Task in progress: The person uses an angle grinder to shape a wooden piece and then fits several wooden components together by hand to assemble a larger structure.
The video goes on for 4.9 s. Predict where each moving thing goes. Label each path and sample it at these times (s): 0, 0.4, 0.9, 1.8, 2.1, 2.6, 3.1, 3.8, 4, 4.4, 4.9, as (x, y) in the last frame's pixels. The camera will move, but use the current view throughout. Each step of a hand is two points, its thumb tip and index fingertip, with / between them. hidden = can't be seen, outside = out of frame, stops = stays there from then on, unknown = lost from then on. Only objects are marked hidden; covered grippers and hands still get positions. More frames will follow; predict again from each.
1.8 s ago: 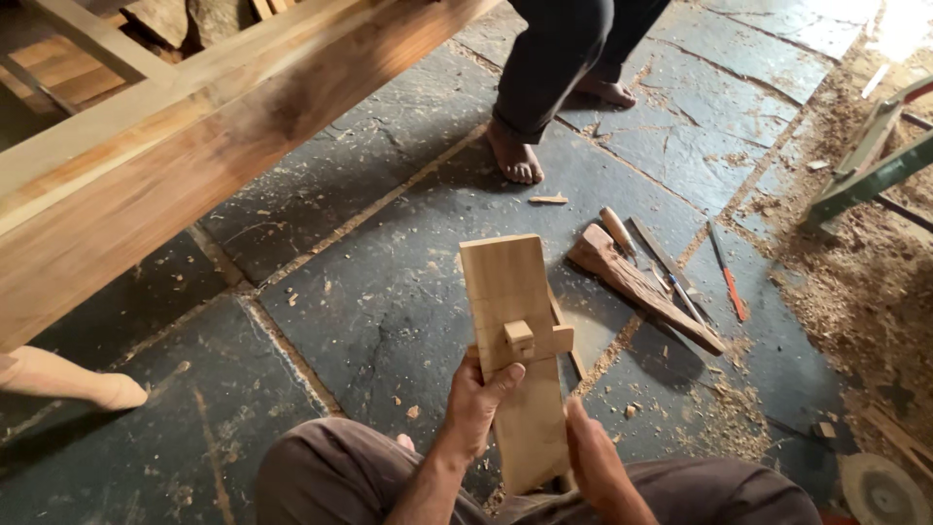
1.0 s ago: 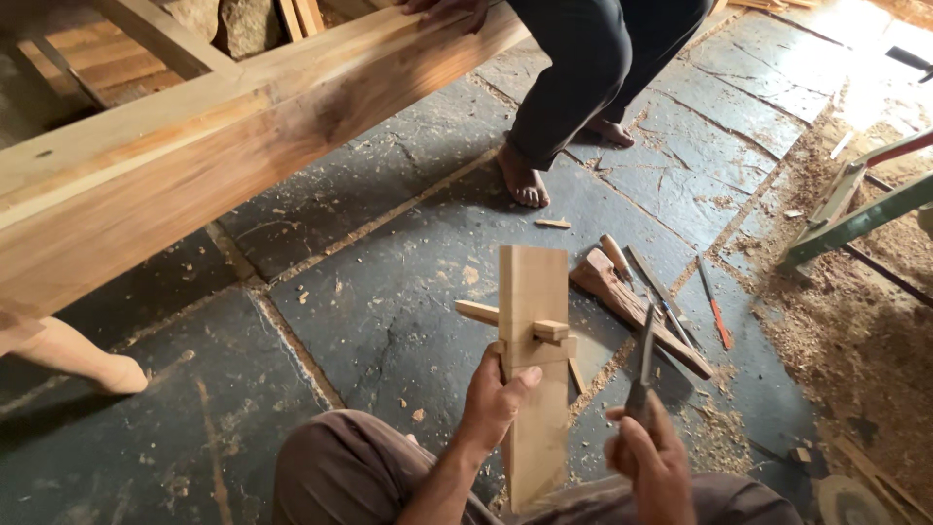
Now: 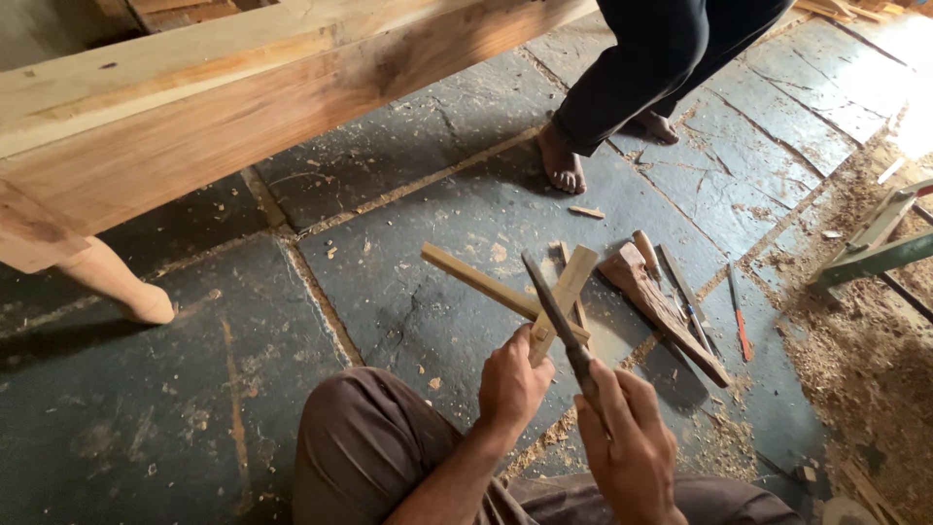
flat wooden board with mortise slots: (558, 309) (561, 311) (562, 314) (552, 367) (557, 382) (559, 390) (524, 367) (519, 366) (521, 370) (527, 388) (513, 394)
paired long wooden rails: (503, 293) (508, 294) (511, 296) (563, 326) (569, 343) (583, 349) (551, 316) (553, 314) (555, 319) (567, 337) (598, 346)
small tapered wooden wedge: hidden hidden hidden (611, 363) (611, 383) (606, 398) (620, 393) (615, 400) (603, 403) (624, 410) (624, 410)
pointed knife with wooden handle: (573, 346) (560, 356) (559, 359) (570, 389) (571, 391) (573, 395) stops
left hand: (545, 355)/(535, 335) (545, 360)/(535, 341) (543, 361)/(534, 341) (551, 363)/(526, 333) (550, 369)/(532, 351) (557, 369)/(515, 320) (536, 348)/(485, 304) (518, 335)/(480, 297) (513, 330)/(480, 298) (513, 332)/(499, 310) (490, 328)/(518, 346)
right hand: (575, 401)/(589, 368) (571, 402)/(579, 369) (567, 401)/(574, 368) (573, 404)/(572, 402) (619, 396)/(597, 380) (589, 403)/(578, 395) (635, 409)/(621, 395) (624, 412)/(614, 408) (618, 417)/(615, 420) (572, 462)/(531, 409) (558, 428)/(538, 394)

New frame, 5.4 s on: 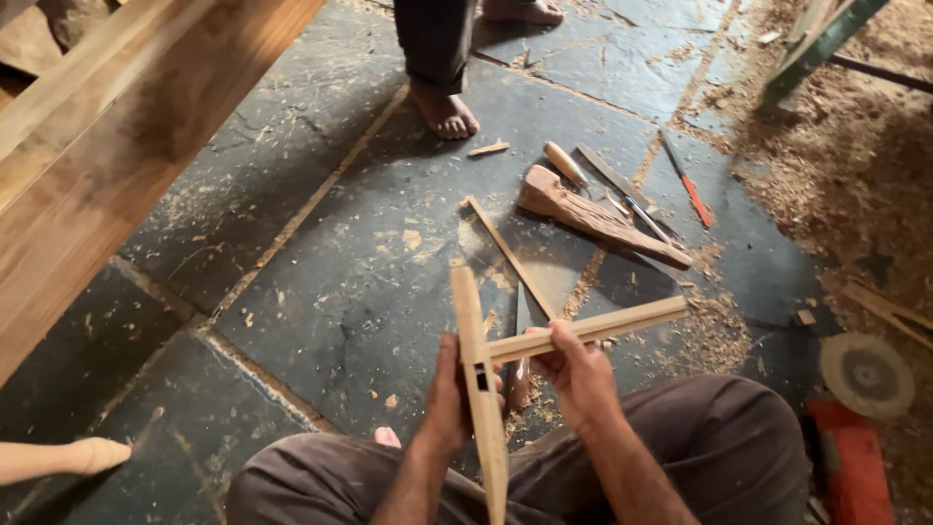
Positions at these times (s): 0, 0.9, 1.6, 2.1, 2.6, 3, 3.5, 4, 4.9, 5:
flat wooden board with mortise slots: (481, 386) (453, 392) (455, 395) (461, 400) (465, 398) (475, 396) (491, 400) (500, 403) (489, 398) (479, 395)
paired long wooden rails: (583, 330) (622, 328) (610, 331) (584, 337) (594, 336) (587, 333) (573, 344) (558, 353) (533, 354) (523, 354)
left hand: (440, 334)/(492, 358) (399, 338)/(459, 352) (409, 338)/(468, 356) (418, 340)/(473, 352) (428, 337)/(474, 350) (440, 330)/(475, 332) (458, 337)/(489, 325) (438, 344)/(481, 320) (457, 358)/(479, 360) (446, 353)/(470, 357)
right hand: (562, 329)/(552, 328) (626, 315)/(606, 332) (597, 325)/(583, 328) (568, 337)/(556, 330) (569, 338)/(560, 326) (573, 336)/(561, 323) (552, 346)/(538, 336) (546, 353)/(525, 343) (516, 374)/(503, 348) (520, 373)/(513, 344)

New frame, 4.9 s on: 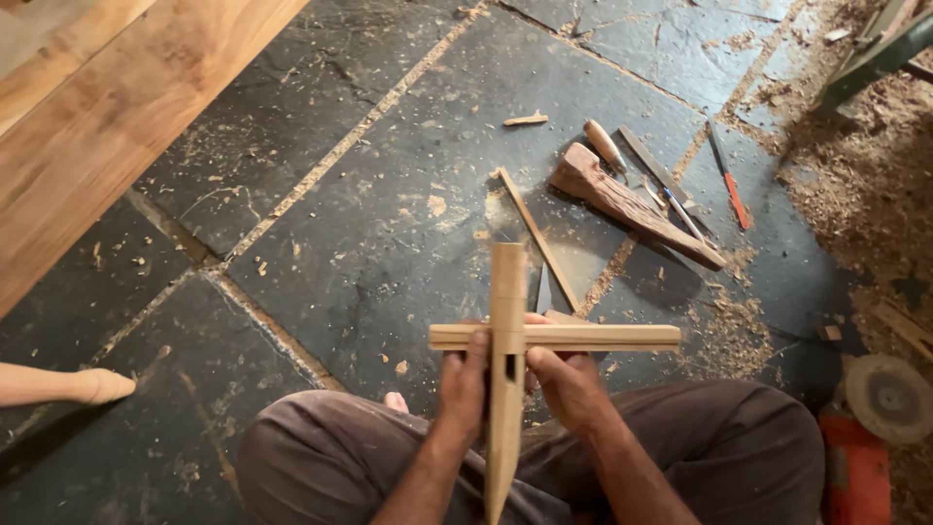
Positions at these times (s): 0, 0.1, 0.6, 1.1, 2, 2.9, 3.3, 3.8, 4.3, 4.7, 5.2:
flat wooden board with mortise slots: (506, 376) (495, 373) (492, 367) (489, 359) (511, 368) (517, 371) (530, 373) (537, 373) (504, 365) (418, 305) (380, 304)
paired long wooden rails: (555, 337) (545, 336) (532, 321) (526, 313) (547, 332) (556, 336) (555, 321) (537, 345) (500, 332) (405, 296) (359, 286)
small tapered wooden wedge: (566, 318) (570, 323) (586, 338) (599, 375) (533, 381) (534, 387) (566, 359) (590, 349) (551, 338) (463, 291) (425, 284)
left hand: (477, 332)/(498, 337) (465, 327)/(489, 333) (459, 316)/(480, 314) (452, 315)/(470, 311) (485, 337)/(490, 326) (484, 340)/(495, 329) (506, 344)/(502, 323) (496, 336)/(494, 304) (458, 327)/(452, 297) (338, 304)/(323, 256) (282, 307)/(266, 255)
right hand: (535, 355)/(522, 327) (538, 354)/(532, 324) (595, 350)/(602, 336) (605, 397)/(622, 371) (522, 407)/(542, 350) (544, 409)/(513, 353) (587, 377)/(520, 351) (625, 349)/(531, 350) (588, 334)/(512, 335) (523, 369)/(459, 366) (494, 401)/(459, 376)

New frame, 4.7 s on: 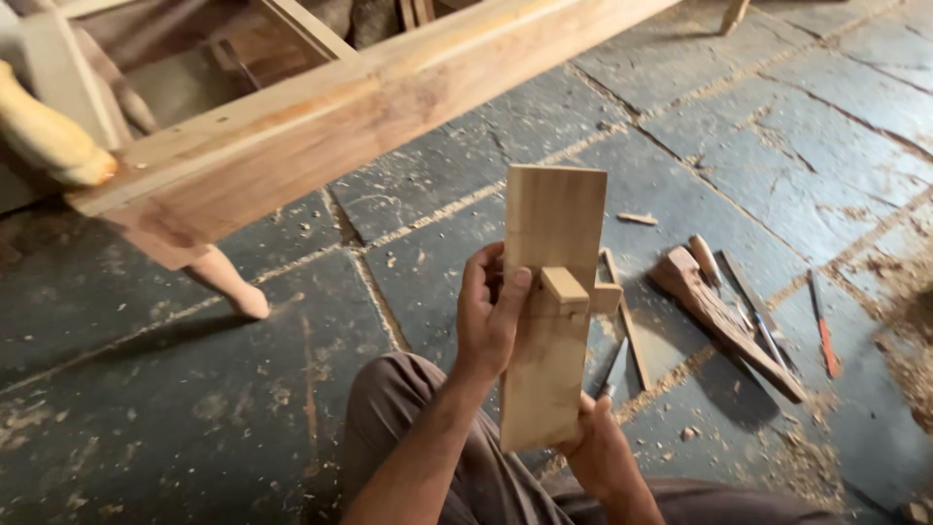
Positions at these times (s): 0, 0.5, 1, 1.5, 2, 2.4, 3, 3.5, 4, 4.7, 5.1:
flat wooden board with mortise slots: (551, 309) (529, 295) (527, 296) (525, 297) (524, 296) (521, 296) (525, 300) (571, 345) (578, 358) (583, 367) (581, 366)
paired long wooden rails: (563, 287) (542, 267) (536, 269) (534, 270) (533, 270) (529, 270) (531, 276) (546, 334) (543, 361) (545, 372) (545, 373)
small tapered wooden wedge: (605, 298) (587, 279) (589, 279) (585, 280) (584, 280) (581, 279) (584, 281) (592, 294) (578, 307) (580, 317) (578, 317)
left hand: (522, 274)/(512, 246) (498, 259)/(486, 230) (495, 260)/(483, 232) (492, 261)/(483, 232) (492, 262)/(481, 233) (486, 262)/(477, 235) (487, 264)/(472, 232) (510, 332)/(496, 305) (517, 367)/(512, 343) (523, 382)/(517, 350) (524, 383)/(518, 351)
right hand: (608, 397)/(548, 383) (577, 414)/(547, 390) (574, 416)/(549, 390) (573, 414)/(549, 387) (574, 413)/(550, 385) (573, 412)/(550, 385) (573, 411)/(549, 392) (699, 401)/(677, 380) (704, 400)/(678, 378) (713, 407)/(686, 382) (711, 407)/(685, 383)

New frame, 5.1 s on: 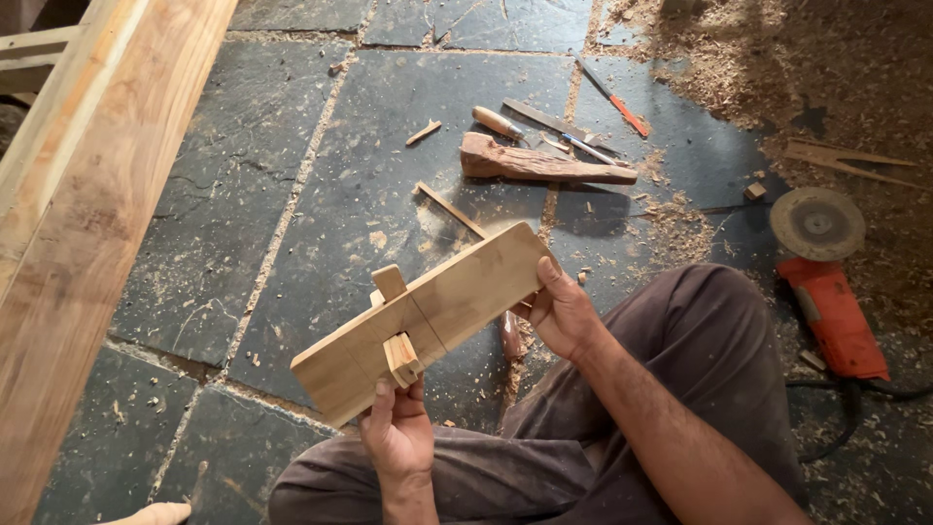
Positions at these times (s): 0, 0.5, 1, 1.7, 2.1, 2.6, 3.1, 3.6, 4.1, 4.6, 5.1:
small tapered wooden wedge: (389, 283) (388, 284) (389, 282) (390, 284) (390, 285) (385, 286) (390, 283) (390, 281) (383, 283) (380, 285) (445, 291)
left hand: (383, 384)/(366, 356) (381, 386)/(365, 358) (381, 384)/(368, 357) (383, 386)/(369, 359) (384, 388)/(368, 359) (370, 387)/(361, 357) (371, 385)/(365, 360) (370, 384)/(359, 360) (363, 385)/(353, 368) (358, 385)/(348, 363) (349, 334)/(355, 317)
right hand: (549, 260)/(523, 253) (550, 260)/(522, 252) (550, 261)/(523, 255) (551, 262)/(523, 257) (552, 262)/(523, 259) (546, 266)/(519, 258) (544, 265)/(519, 261) (538, 267)/(514, 266) (535, 268)/(507, 270) (533, 269)/(506, 275) (456, 308)/(451, 289)

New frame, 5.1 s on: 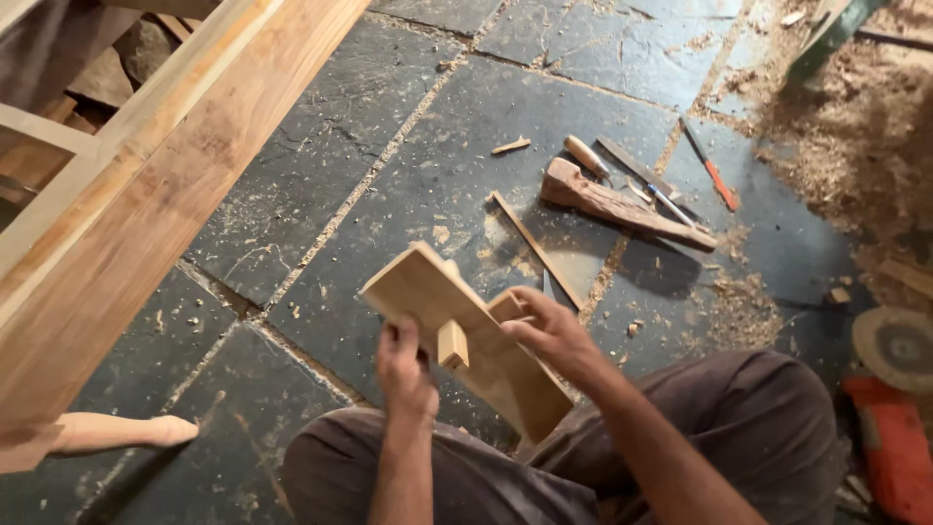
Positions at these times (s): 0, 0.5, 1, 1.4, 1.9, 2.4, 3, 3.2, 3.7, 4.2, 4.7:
flat wooden board with mortise slots: (469, 343) (499, 341) (489, 345) (494, 349) (502, 337) (482, 325) (473, 286) (473, 286) (470, 310) (481, 322) (497, 324)
paired long wooden rails: (452, 340) (477, 320) (480, 313) (485, 316) (500, 301) (475, 280) (447, 282) (447, 284) (441, 282) (479, 276) (490, 282)
small tapered wooden wedge: (504, 306) (537, 311) (520, 319) (521, 325) (537, 318) (516, 290) hidden hidden hidden (514, 287) (580, 289)
pointed knife with wooden handle: (548, 289) (548, 289) (548, 289) hidden hidden hidden (488, 332) (464, 336) (543, 313) (555, 343) (582, 354)
left hand: (403, 321)/(409, 306) (493, 339)/(437, 289) (476, 324)/(441, 298) (479, 326)/(447, 299) (491, 329)/(477, 310) (476, 328)/(463, 303) (487, 323)/(459, 306) (486, 326)/(463, 309) (476, 321)/(447, 303) (472, 324)/(445, 301) (481, 330)/(461, 304)
right hand: (513, 326)/(510, 306) (524, 309)/(522, 311) (510, 321)/(508, 323) (517, 324)/(515, 326) (534, 321)/(530, 319) (550, 331)/(544, 333) (518, 365)/(517, 326) (489, 365)/(487, 323) (542, 333)/(552, 301) (562, 309)/(565, 296) (613, 286)/(604, 285)

